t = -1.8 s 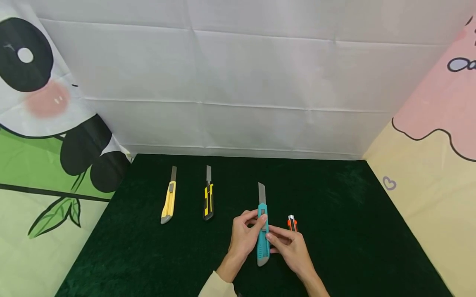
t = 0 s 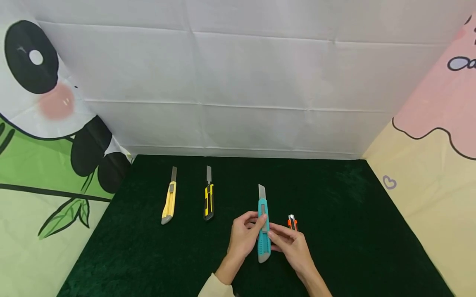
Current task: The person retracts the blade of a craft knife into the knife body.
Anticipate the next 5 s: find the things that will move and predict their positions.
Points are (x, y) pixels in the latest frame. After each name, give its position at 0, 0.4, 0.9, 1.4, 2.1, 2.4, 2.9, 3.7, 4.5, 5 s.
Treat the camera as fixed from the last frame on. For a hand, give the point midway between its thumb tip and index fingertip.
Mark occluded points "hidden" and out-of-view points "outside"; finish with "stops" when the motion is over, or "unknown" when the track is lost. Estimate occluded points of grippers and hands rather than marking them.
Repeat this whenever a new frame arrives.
left hand: (257, 213) (258, 215) (259, 214) (259, 216) (262, 218) (262, 218) (264, 220) (264, 221) (261, 223) (259, 229)

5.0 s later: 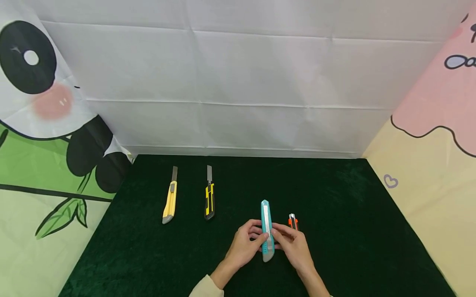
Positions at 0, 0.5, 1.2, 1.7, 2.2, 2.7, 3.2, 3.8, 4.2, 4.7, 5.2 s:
teal craft knife: (267, 230) (263, 235) (262, 238) (262, 240) stops
left hand: (259, 227) (256, 232) (253, 234) (253, 235) (250, 231) (243, 223) (234, 214) (225, 203) (216, 197) (207, 196) (206, 201)
right hand: (265, 226) (261, 231) (258, 234) (258, 236) (258, 237) (258, 237) (258, 237) (261, 236) (263, 236) (263, 236) (261, 243)

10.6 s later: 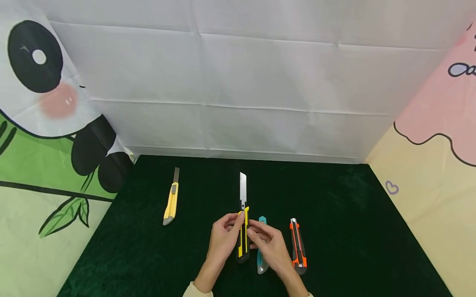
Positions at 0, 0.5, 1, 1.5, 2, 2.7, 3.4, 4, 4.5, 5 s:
left hand: (236, 212) (239, 212) (239, 212) (240, 214) (240, 215) (241, 218) (242, 219) (243, 222) (243, 220) (245, 224)

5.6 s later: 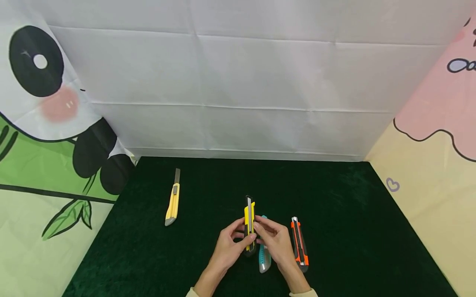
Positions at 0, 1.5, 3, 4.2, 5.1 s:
yellow and black craft knife: (250, 225) (241, 233) (239, 239) stops
left hand: (244, 224) (234, 230) (230, 232) (206, 207) (181, 195)
right hand: (250, 219) (239, 229) (236, 236) stops

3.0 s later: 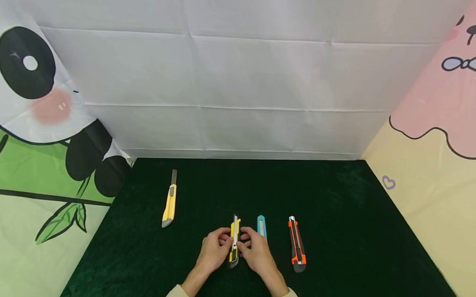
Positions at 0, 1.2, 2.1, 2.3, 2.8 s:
left hand: (226, 233) (202, 208) (177, 196) (171, 198) unknown

